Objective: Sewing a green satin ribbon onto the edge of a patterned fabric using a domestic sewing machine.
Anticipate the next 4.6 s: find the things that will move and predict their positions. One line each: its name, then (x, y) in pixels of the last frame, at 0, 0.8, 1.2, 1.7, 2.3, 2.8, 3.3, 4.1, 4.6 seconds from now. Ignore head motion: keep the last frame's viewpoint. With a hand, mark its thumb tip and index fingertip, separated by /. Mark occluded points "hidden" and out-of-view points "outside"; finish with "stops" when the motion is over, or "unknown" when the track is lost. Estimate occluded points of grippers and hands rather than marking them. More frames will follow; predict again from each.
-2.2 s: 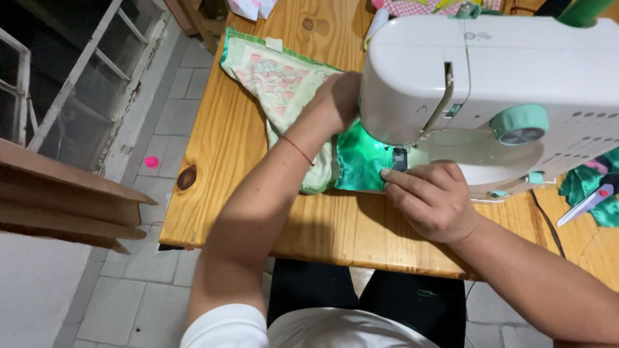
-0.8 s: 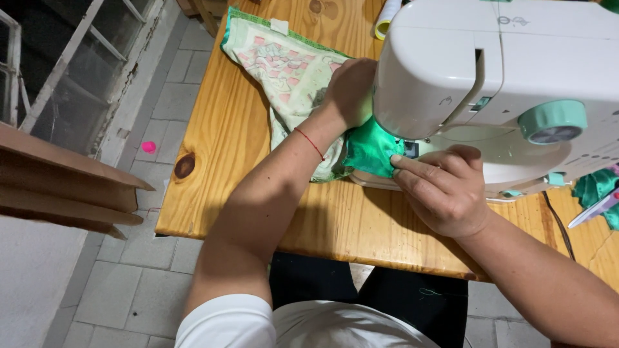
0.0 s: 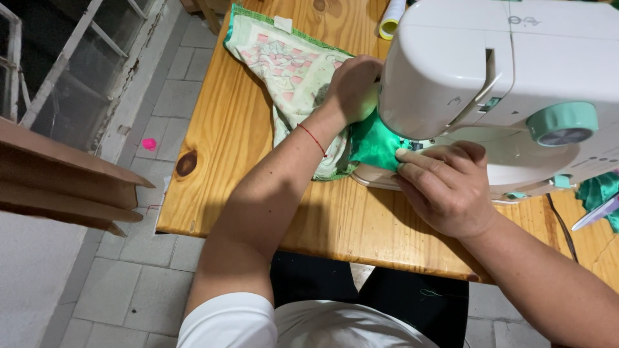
green patterned fabric with satin ribbon trim: (309, 97) (303, 88) (318, 84) stops
left hand: (370, 87)/(371, 95) (371, 112)/(370, 106) (398, 186)/(400, 161) (388, 167)/(388, 165) (393, 163)/(389, 162) (394, 166)/(389, 167) (393, 165)/(388, 164) (393, 171)/(389, 161) (392, 169)/(389, 158)
right hand: (395, 168)/(403, 166) (399, 177)/(394, 169) (401, 179)/(394, 172) (401, 180)/(397, 174) (404, 175)/(402, 167) (406, 171)/(402, 174) (407, 173)/(404, 171) (404, 172)/(401, 164) (400, 171)/(400, 160)

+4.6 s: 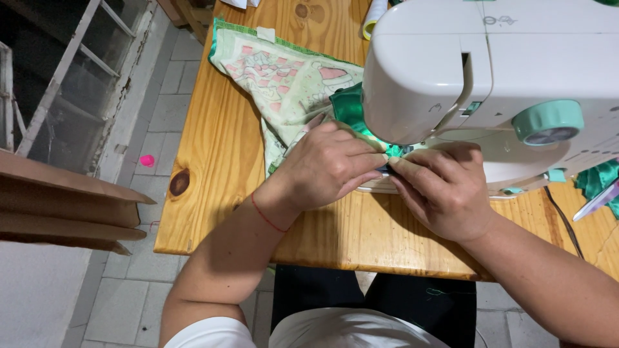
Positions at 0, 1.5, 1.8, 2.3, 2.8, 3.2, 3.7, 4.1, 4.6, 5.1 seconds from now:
green patterned fabric with satin ribbon trim: (302, 95) (300, 95) (299, 95) (296, 97) (298, 97) (299, 97) (296, 94) (293, 94) stops
left hand: (384, 176)/(380, 164) (379, 182)/(375, 153) (380, 184)/(373, 156) (377, 192)/(372, 151) (379, 194)/(371, 149) (383, 194)/(366, 153) (386, 196)/(358, 158) (381, 193)/(356, 159) (377, 195)/(363, 156) (360, 128)/(359, 133)
right hand: (393, 176)/(392, 165) (391, 174)/(392, 155) (394, 180)/(394, 165) (443, 202)/(450, 189) (514, 200)/(553, 178) (518, 198)/(554, 178) (536, 198)/(550, 181) (542, 194)/(545, 180) (567, 182)/(550, 184) (440, 132)/(437, 125)

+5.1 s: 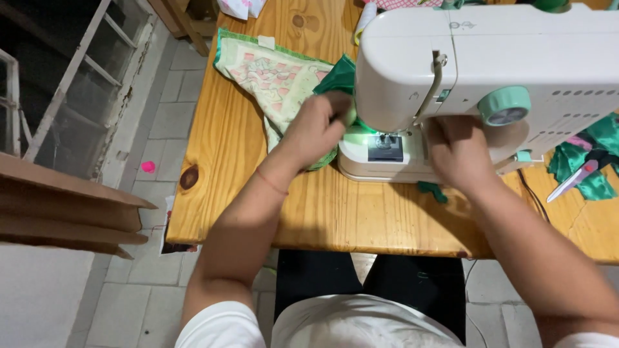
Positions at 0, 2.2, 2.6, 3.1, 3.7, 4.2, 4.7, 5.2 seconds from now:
green patterned fabric with satin ribbon trim: (292, 92) (288, 89) (285, 88) (283, 89) (310, 108) (300, 104) (291, 141) (273, 95)
left hand: (356, 121)/(355, 125) (383, 108)/(385, 87) (360, 101)/(361, 94) (355, 113)/(344, 98) (324, 82)/(319, 77) (294, 72)/(284, 73) (339, 106)/(325, 101) (362, 78)/(351, 76)
right hand: (427, 124)/(424, 118) outside/(594, 110) (601, 106)/(598, 95) (565, 126)/(585, 109) (618, 132)/outside (382, 159)/(371, 136) (369, 140)/(370, 126) (371, 134)/(369, 125)

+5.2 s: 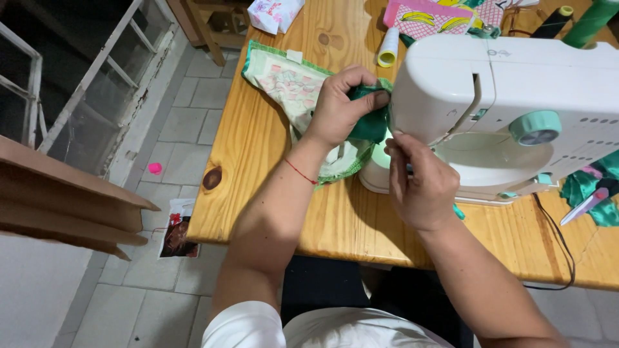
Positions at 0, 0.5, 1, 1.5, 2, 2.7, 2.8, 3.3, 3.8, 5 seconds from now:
green patterned fabric with satin ribbon trim: (305, 104) (326, 129) (328, 139) (267, 167) (248, 224) (353, 199) (347, 200) (384, 207) (431, 299) (366, 228)
left hand: (390, 95)/(380, 93) (346, 112)/(333, 112) (328, 275)/(328, 224) (72, 223)/(77, 220) (197, 188)/(174, 174) (432, 217)/(474, 221) (428, 228)/(473, 227) (375, 196)/(379, 182) (285, 336)/(262, 331) (423, 162)/(420, 162)
right hand: (398, 147)/(397, 138) (371, 167)/(367, 155) (346, 203)/(345, 195) (341, 160)/(339, 166) (408, 296)/(407, 318) (473, 220)/(460, 180) (463, 207)/(444, 174) (537, 179)/(482, 170) (577, 241)/(593, 215) (464, 172)/(473, 164)

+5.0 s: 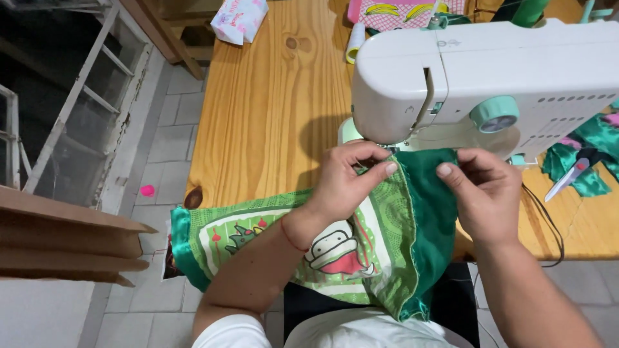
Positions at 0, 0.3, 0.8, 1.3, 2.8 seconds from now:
left hand: (396, 164)/(393, 165) (391, 164)/(382, 171) (391, 169)/(398, 170) (395, 169)/(388, 175) (403, 177)/(402, 187)
right hand: (440, 168)/(449, 159) (420, 171)/(427, 172) (403, 181)/(400, 175) (440, 165)/(445, 162) (410, 184)/(410, 169)

